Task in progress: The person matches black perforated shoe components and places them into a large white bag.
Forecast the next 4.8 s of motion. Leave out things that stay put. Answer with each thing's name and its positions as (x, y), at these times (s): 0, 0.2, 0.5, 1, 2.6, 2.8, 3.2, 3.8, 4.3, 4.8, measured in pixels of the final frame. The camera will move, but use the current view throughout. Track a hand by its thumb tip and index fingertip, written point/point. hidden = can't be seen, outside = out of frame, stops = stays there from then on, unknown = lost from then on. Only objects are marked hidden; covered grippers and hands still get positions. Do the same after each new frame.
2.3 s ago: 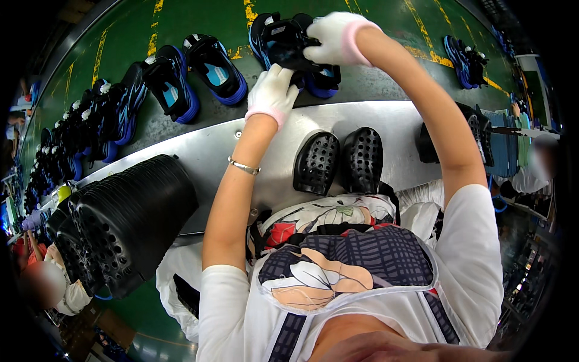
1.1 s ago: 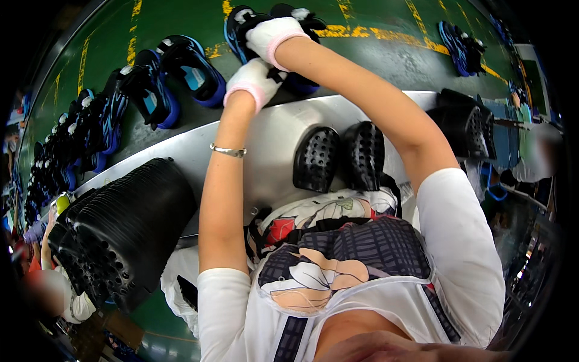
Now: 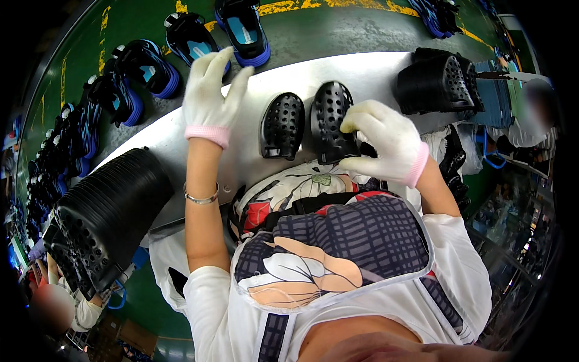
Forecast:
black perforated shoe insert: (333, 120) (302, 103) (249, 89) (270, 58) hidden hidden hidden hidden hidden hidden
black perforated shoe insert: (282, 125) (282, 125) (282, 125) (282, 125) (282, 125) (282, 125) (282, 125) (282, 125) (282, 125) (298, 135)
black and blue sneaker: (242, 30) (242, 30) (242, 30) (242, 30) (233, 32) (226, 34) (227, 28) (220, 39) (226, 35) (215, 41)
black and blue sneaker: (429, 16) (429, 16) (429, 16) (429, 16) (429, 16) (412, 8) (413, 19) (414, 32) (280, 11) (277, 45)
black and blue sneaker: (447, 16) (447, 16) (447, 16) (447, 16) (447, 16) (439, 15) (433, 18) (426, 22) (316, 8) (318, 50)
left hand: (249, 73)/(234, 53) (245, 74)/(274, 60) (222, 75)/(255, 62) (254, 64)/(241, 51) (256, 62)/(241, 65) (246, 70)/(230, 75) (259, 68)/(244, 71) (257, 76)/(245, 78) (257, 64)/(240, 61) (244, 60)/(232, 53)
right hand: (345, 160)/(348, 129) (328, 157)/(327, 118) (287, 121)/(288, 86) (297, 76)/(310, 69) outside (426, 2)/(438, 5) unknown

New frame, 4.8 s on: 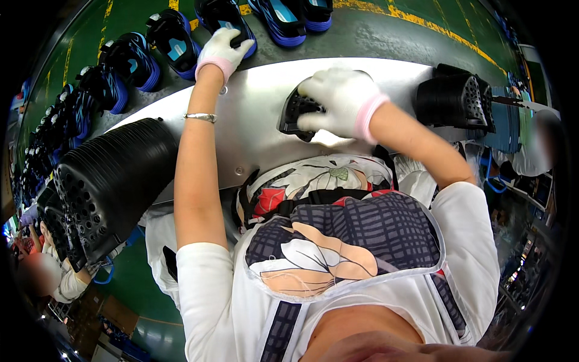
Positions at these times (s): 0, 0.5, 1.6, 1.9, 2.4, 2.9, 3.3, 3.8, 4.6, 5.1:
black perforated shoe insert: (300, 112) (306, 108) (281, 98) (289, 62) (294, 22) (277, 14) hidden hidden hidden hidden
black perforated shoe insert: (353, 93) (353, 93) (353, 93) (353, 93) (353, 93) (353, 93) (353, 93) (353, 93) (353, 93) (378, 110)
black and blue sneaker: (223, 22) (195, 35) stops
black and blue sneaker: (279, 18) (279, 18) hidden hidden (247, 7) (244, 13) (247, 18) (244, 22) (231, 24) (222, 26)
left hand: (250, 40)/(238, 35) (253, 47)/(241, 30) (241, 37)/(252, 29) (262, 29)/(272, 31) (286, 42)/(277, 40) (288, 42)/(276, 38) (290, 48)/(279, 45) (287, 48)/(276, 44) (246, 38)/(234, 23) (289, 60)/(286, 51)
right hand: (305, 117)/(316, 93) (317, 129)/(322, 104) (292, 94)/(304, 78) (306, 78)/(323, 71) (313, 28)/(330, 26) outside (269, 24)/(268, 17) (256, 10)/(256, 10) (382, 141)/(385, 121) (382, 144)/(392, 127)

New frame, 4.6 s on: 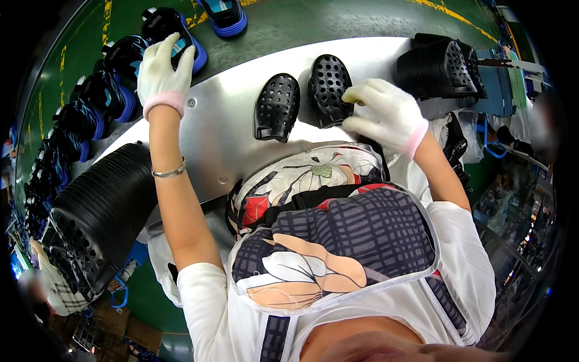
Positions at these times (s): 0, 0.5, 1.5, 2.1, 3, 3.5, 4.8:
black perforated shoe insert: (331, 90) (337, 89) (251, 50) (240, 11) hidden hidden hidden
black and blue sneaker: (223, 14) (223, 14) (223, 14) (211, 5) (198, 7) (202, 9) (204, 13)
left hand: (189, 48)/(176, 36) (230, 60)/(229, 50) (217, 36)/(234, 34) (243, 34)/(239, 25) (228, 46)/(218, 49) (230, 48)/(221, 49) (246, 140)/(242, 126)
right hand: (353, 122)/(352, 99) (353, 126)/(360, 104) (269, 61)/(292, 53) (247, 0)/outside (197, 25)/(195, 23) (197, 16)/(196, 16) (380, 119)/(380, 111)

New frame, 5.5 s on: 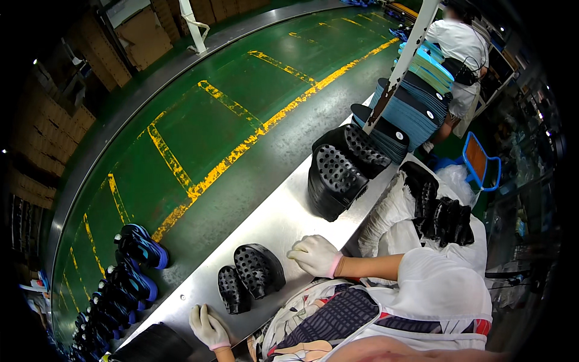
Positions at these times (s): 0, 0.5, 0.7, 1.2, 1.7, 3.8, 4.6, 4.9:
left hand: (209, 317)/(204, 309) (207, 313)/(203, 304) (205, 311)/(201, 303) (206, 307)/(202, 299) (207, 305)/(204, 296) unknown
right hand: (300, 260)/(293, 257) (303, 258)/(297, 254) (304, 257)/(297, 252) (307, 251)/(300, 247) (309, 247)/(302, 244) (318, 239)/(312, 236) stops

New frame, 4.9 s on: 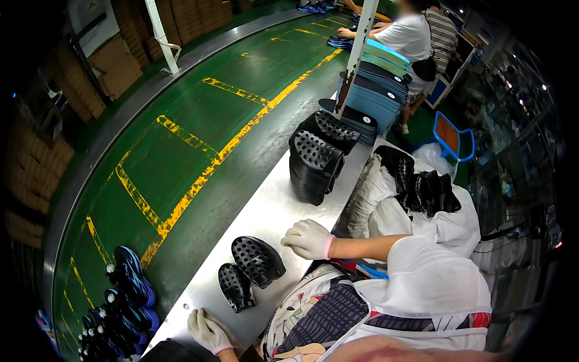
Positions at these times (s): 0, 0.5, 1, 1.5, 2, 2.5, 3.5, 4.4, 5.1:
left hand: (205, 320)/(200, 312) (205, 320)/(199, 311) (224, 328)/(211, 319) (222, 329)/(213, 320) (223, 330)/(215, 321) (226, 328)/(218, 319) (228, 325)/(220, 316) (229, 316)/(222, 309) (232, 314)/(224, 308)
right hand: (296, 246)/(288, 243) (295, 245)/(289, 242) (296, 244)/(290, 240) (296, 242)/(291, 238) (299, 237)/(293, 235) (301, 234)/(295, 232) (303, 229)/(297, 227) (309, 221)/(302, 221) (309, 215)/(303, 213)

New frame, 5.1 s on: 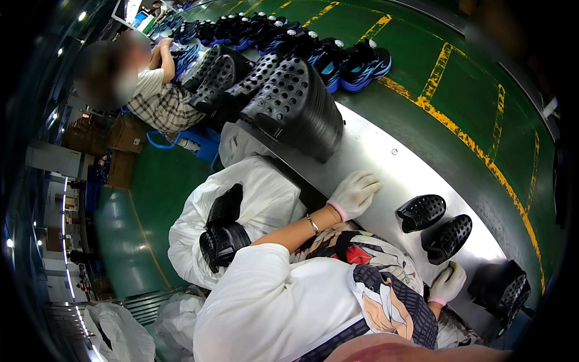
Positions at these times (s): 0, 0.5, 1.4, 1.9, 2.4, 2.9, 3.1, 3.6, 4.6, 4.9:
left hand: (371, 194)/(379, 186) (371, 194)/(379, 187) (374, 200)/(381, 193) (370, 195)/(378, 188) (363, 189)/(372, 180) (366, 190)/(374, 180) (365, 192)/(375, 182) (365, 195)/(373, 184) (378, 203)/(384, 185) (379, 206)/(386, 188)
right hand: (451, 270)/(453, 264) (451, 269)/(453, 263) (451, 274)/(454, 269) (447, 270)/(450, 262) (440, 267)/(452, 253) (437, 271)/(448, 256) (438, 271)/(448, 256) (436, 272)/(447, 258) (440, 268)/(454, 253) (443, 270)/(456, 254)

